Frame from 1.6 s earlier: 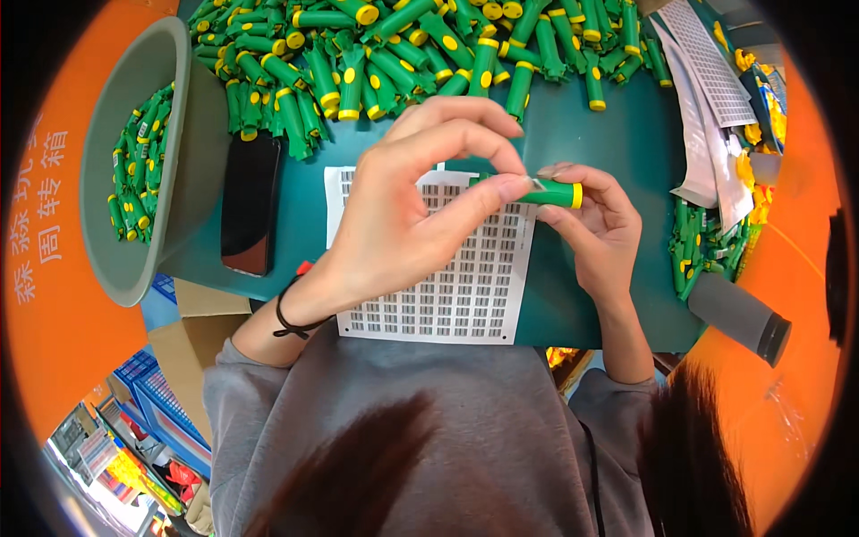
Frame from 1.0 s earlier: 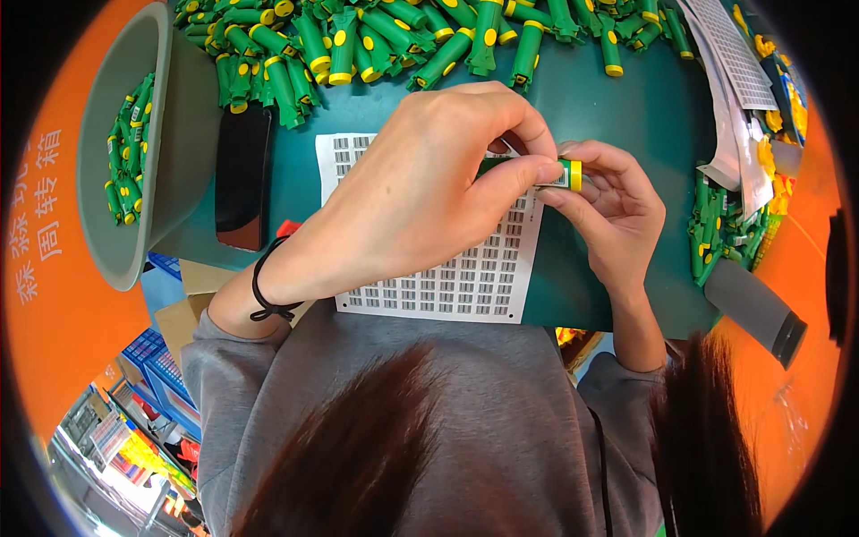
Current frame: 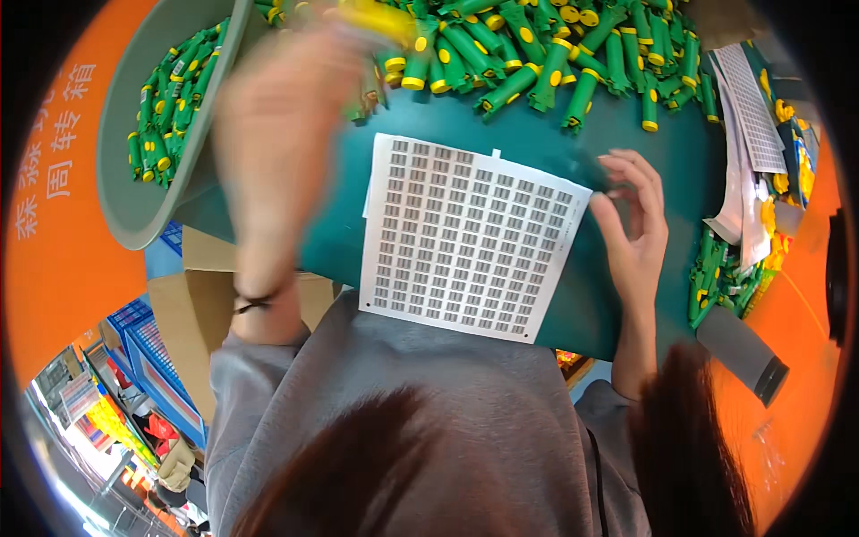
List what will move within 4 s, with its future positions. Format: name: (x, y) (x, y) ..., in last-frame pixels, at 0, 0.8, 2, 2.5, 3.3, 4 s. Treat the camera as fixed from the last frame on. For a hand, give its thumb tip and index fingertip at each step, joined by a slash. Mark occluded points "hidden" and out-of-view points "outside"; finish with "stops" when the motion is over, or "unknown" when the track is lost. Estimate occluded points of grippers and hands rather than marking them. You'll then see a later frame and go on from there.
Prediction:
white barcode sticker sheet: (466, 242) (490, 243) (513, 248) (513, 248) (513, 248) (499, 242)
green toy tube with yellow cap: (581, 99) (581, 99) (543, 202) (547, 205) (538, 218) hidden
left hand: (362, 71)/(378, 60) (473, 169)/(476, 154) (550, 206)/(550, 189) (549, 205)/(549, 190) (566, 228)/(567, 218) (462, 175)/(470, 151)
right hand: (586, 203)/(600, 164) (593, 192)/(594, 182) (565, 230)/(578, 184) (563, 233)/(578, 182) (559, 242)/(566, 192) (535, 161)/(535, 151)

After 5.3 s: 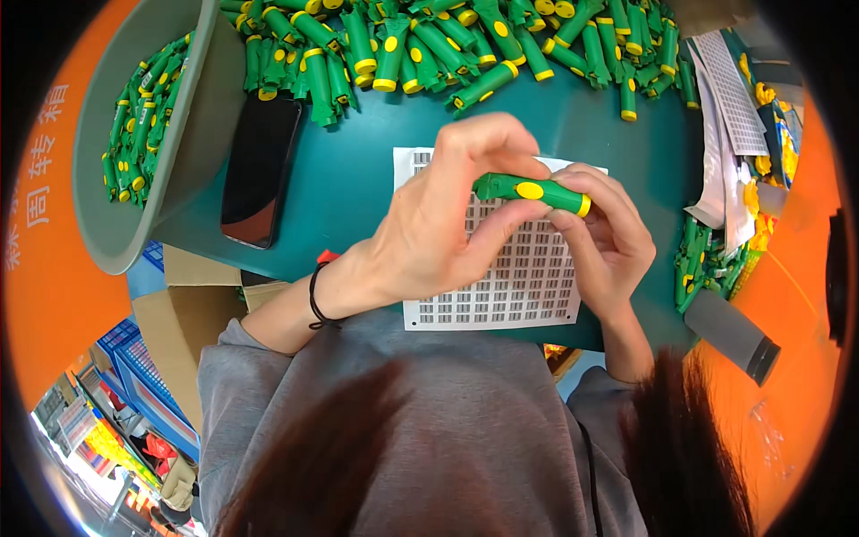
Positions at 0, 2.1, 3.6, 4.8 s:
white barcode sticker sheet: (497, 244) (497, 244) (489, 241) (496, 268)
green toy tube with yellow cap: (533, 193) (523, 210) hidden hidden
left hand: (529, 206)/(521, 138) (532, 208)/(531, 194) (442, 171)/(449, 135) (445, 194)/(460, 172)
right hand: (550, 214)/(557, 172) (538, 238)/(553, 187) (513, 169)/(507, 146) (506, 186)/(506, 181)

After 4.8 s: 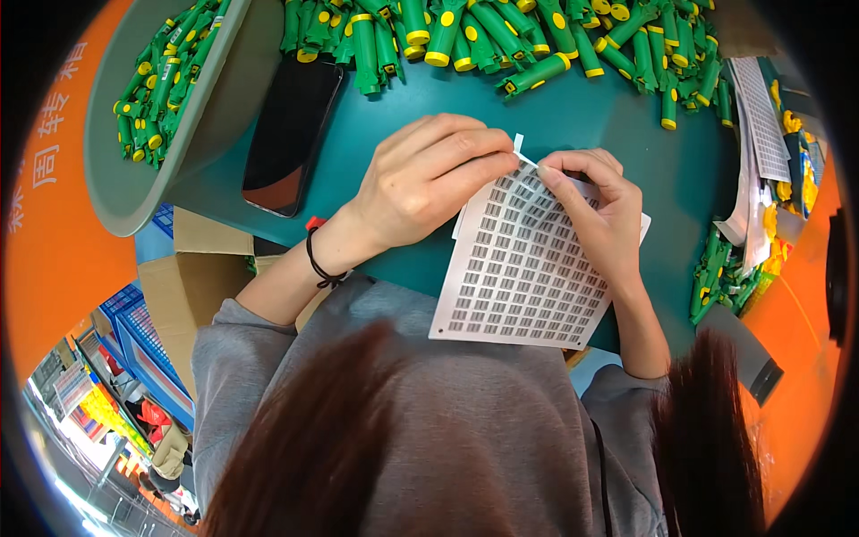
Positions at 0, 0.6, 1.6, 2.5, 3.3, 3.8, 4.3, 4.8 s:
white barcode sticker sheet: (529, 258) (536, 224) (542, 237) (542, 237) (528, 250) (530, 250) (522, 265) (537, 255)
green toy tube with yellow cap: (534, 75) (534, 75) (559, 184) (543, 196) hidden hidden hidden hidden
left hand: (486, 176)/(507, 155) (478, 141)/(477, 127) (564, 190)/(566, 177) (579, 211)/(567, 206) (507, 164)/(518, 142) (521, 171)/(541, 143) (514, 187)/(538, 162) (523, 170)/(549, 155)
right hand: (546, 175)/(546, 170) (558, 90)/(557, 65) (579, 219)/(595, 174) (563, 228)/(578, 176) (576, 170)/(576, 165) (558, 176)/(557, 158) (552, 199)/(558, 173) (566, 186)/(566, 170)

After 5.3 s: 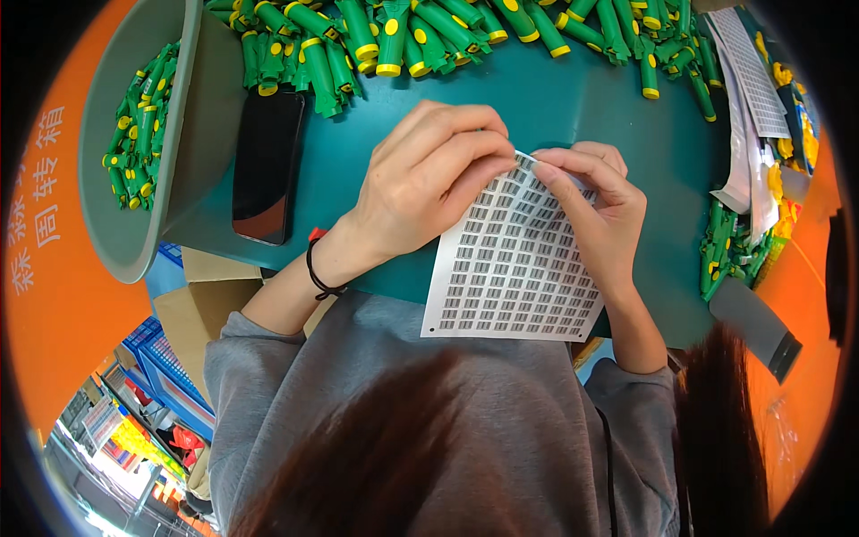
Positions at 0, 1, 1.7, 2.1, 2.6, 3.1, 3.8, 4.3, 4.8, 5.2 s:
white barcode sticker sheet: (518, 255) (537, 245) (537, 245) (537, 245) (537, 245) (537, 245) (537, 245) (537, 245) (537, 245) (549, 242)
green toy tube with yellow cap: (650, 70) (670, 89) (562, 171) (546, 179) (545, 179) (532, 182) hidden hidden hidden hidden
left hand: (495, 162)/(505, 147) (490, 145)/(475, 94) (554, 179)/(552, 158) (555, 193)/(551, 176) (554, 190)/(550, 171) (566, 178)/(554, 196) unknown
right hand: (543, 174)/(541, 160) (680, 111)/(687, 96) (578, 200)/(589, 149) (567, 210)/(579, 159) (564, 213)/(577, 161) (553, 205)/(559, 160) (557, 158)/(552, 128) (559, 176)/(559, 146) (656, 221)/(664, 202) (629, 207)/(634, 183)

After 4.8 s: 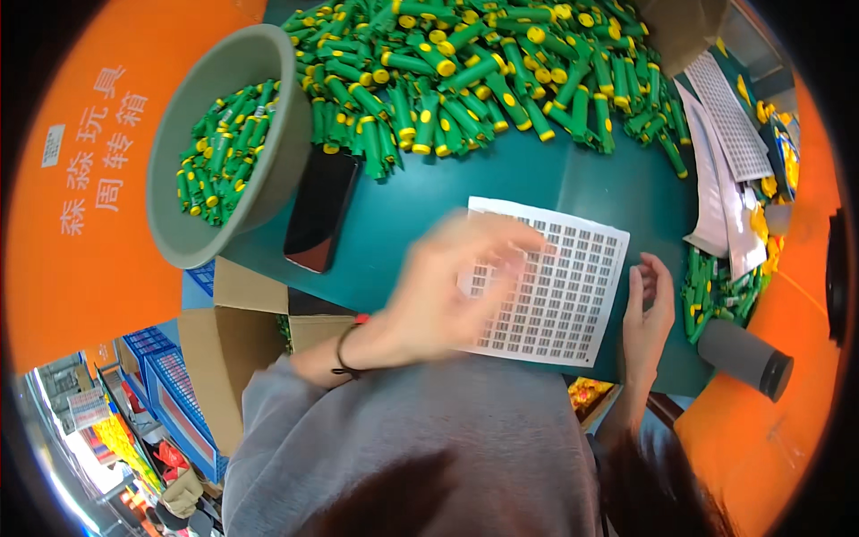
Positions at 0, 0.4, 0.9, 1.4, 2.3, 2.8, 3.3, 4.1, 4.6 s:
white barcode sticker sheet: (544, 285) (532, 285) (507, 293) (494, 308) (477, 302) (483, 306) (481, 303) stops
left hand: (519, 278)/(538, 262) (470, 237)/(473, 208) (460, 249)/(460, 204) (443, 240)/(447, 230) (486, 248)/(488, 221) (492, 254)/(502, 230) (481, 242)/(482, 226) (464, 243)/(464, 224) (457, 238)/(461, 220)
right hand: (630, 268)/(638, 251) (606, 258)/(610, 238) (594, 275)/(603, 240) (585, 273)/(590, 258) (523, 266)/(525, 255) (522, 251)/(520, 236) (523, 243)/(521, 226) stops

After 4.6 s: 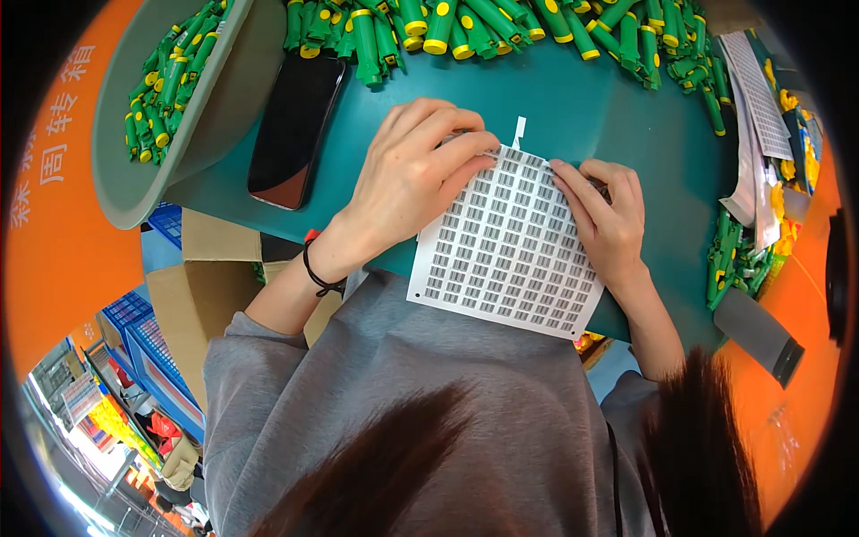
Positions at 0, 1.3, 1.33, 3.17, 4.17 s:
white barcode sticker sheet: (507, 244) (523, 243) (524, 244) (507, 244) (494, 227)
left hand: (481, 166)/(490, 143) (478, 165)/(484, 143) (477, 165)/(483, 143) (579, 195)/(598, 168) (562, 179)/(578, 170)
right hand: (562, 183)/(559, 161) (617, 217)/(628, 197) (619, 213)/(629, 194) (605, 208)/(609, 197) (715, 115)/(730, 105)

